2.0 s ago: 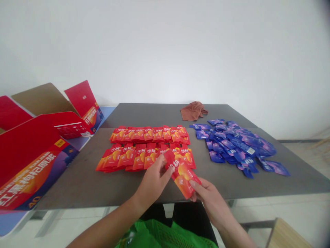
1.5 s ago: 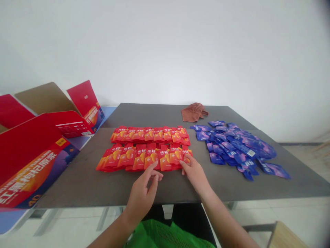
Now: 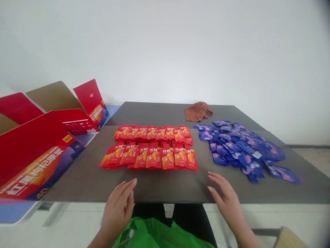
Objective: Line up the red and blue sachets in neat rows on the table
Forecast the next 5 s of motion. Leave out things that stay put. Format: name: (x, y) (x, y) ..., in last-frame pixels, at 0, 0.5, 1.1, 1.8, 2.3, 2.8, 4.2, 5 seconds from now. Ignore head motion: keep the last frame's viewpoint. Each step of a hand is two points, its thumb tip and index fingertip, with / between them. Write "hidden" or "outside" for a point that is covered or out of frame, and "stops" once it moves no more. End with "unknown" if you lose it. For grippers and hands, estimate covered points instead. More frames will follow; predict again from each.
pile of blue sachets: (241, 147) (241, 147) (239, 143) (238, 140) (234, 135) (226, 128) (232, 128) (232, 128)
blue sachet: (220, 159) (220, 159) (220, 159) (220, 159) (218, 150) (218, 142) (216, 141) (204, 138)
left hand: (131, 194)/(138, 183) (175, 188)/(188, 180) (225, 197)/(227, 185) (226, 195)/(229, 184) (230, 167)/(222, 155) (226, 161)/(222, 151) (212, 153)/(206, 140) (212, 167)/(211, 154)
right hand: (209, 187)/(208, 178) (248, 172)/(258, 163) (236, 164)/(241, 153) (239, 160)/(246, 149) (230, 154)/(234, 144) (224, 133)/(227, 128) (221, 145)/(216, 143) (217, 144)/(213, 143)

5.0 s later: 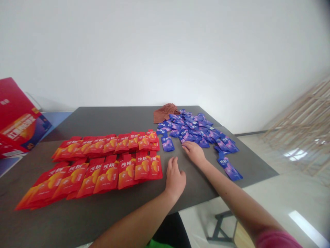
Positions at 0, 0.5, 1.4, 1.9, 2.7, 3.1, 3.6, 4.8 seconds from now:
blue sachet: (230, 169) (230, 169) (230, 169) (230, 169) (223, 159) (208, 162) (184, 166) (186, 166)
blue sachet: hidden hidden hidden hidden hidden hidden (194, 147) (199, 152)
left hand: (179, 172)/(178, 158) (173, 167)/(170, 153) (166, 158)/(164, 147) (164, 162)/(163, 152) (169, 164)/(170, 155) (167, 164)/(169, 155) (167, 165)/(169, 156) (177, 168)/(180, 159)
right hand: (183, 147)/(180, 145) (176, 149)/(173, 146) (181, 172)/(180, 170) (171, 180)/(173, 176) (206, 150)/(209, 146) (212, 151)/(210, 151) (182, 159)/(184, 159) (209, 160)/(202, 155)

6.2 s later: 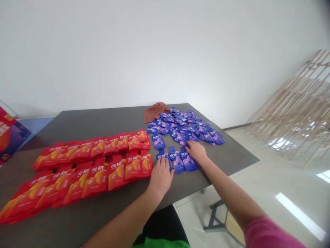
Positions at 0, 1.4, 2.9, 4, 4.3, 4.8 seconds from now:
blue sachet: (183, 142) (199, 158) stops
blue sachet: hidden hidden (198, 132) (209, 158) stops
blue sachet: hidden hidden hidden (206, 137) (206, 137) (217, 156)
right hand: (186, 147)/(186, 144) (201, 146)/(201, 144) (197, 134)/(198, 133) (209, 142)/(207, 138) (210, 138)/(208, 136) (227, 165)/(220, 160)

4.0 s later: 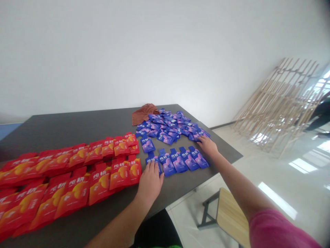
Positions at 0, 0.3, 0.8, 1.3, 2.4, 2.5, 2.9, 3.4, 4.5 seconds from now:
blue sachet: (195, 137) (195, 137) (206, 155) stops
blue sachet: hidden hidden (206, 138) (206, 138) (206, 137) (208, 138) (212, 148) (211, 149) (217, 154)
left hand: (162, 172)/(157, 163) (162, 172)/(157, 163) (162, 172)/(158, 163) (162, 172)/(157, 163) (162, 172)/(157, 163) (162, 172)/(157, 163) (162, 172)/(157, 163) (162, 172)/(157, 163) (172, 142)/(174, 135)
right hand: (198, 142)/(196, 138) (199, 138)/(197, 136) (215, 164)/(208, 159) (209, 166)/(205, 157) (209, 143)/(209, 140) (215, 144)/(214, 142) (220, 159)/(217, 154) (206, 144)/(207, 142) (179, 142)/(181, 136)

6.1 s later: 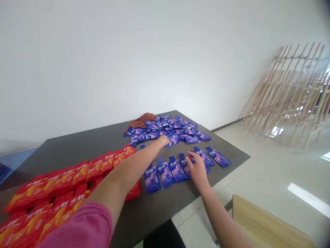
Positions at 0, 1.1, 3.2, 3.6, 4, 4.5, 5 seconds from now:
blue sachet: (172, 140) (158, 151) (155, 151) stops
blue sachet: hidden hidden (178, 140) (180, 140) (181, 146) (184, 164) (169, 148)
left hand: (173, 140)/(171, 139) (154, 155)/(157, 148) (177, 137)/(175, 138) (181, 136)/(178, 137) unknown
right hand: (187, 158)/(187, 153) (167, 187)/(164, 176) (167, 184)/(168, 173) (168, 183)/(169, 171) (171, 182)/(171, 170) (183, 165)/(178, 162) (168, 144)/(170, 144)

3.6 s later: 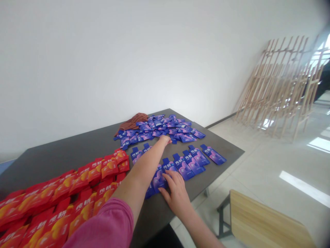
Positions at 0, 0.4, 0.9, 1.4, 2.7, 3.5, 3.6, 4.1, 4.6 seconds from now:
blue sachet: (173, 140) (173, 147) (173, 170) (161, 149) (157, 151) stops
right hand: (162, 187)/(162, 175) (165, 186)/(164, 174) (176, 167)/(170, 164) (162, 145)/(163, 144) (189, 134)/(192, 135) (176, 151)/(171, 150) (176, 150)/(172, 147) (183, 143)/(183, 139) (187, 147)/(181, 147)

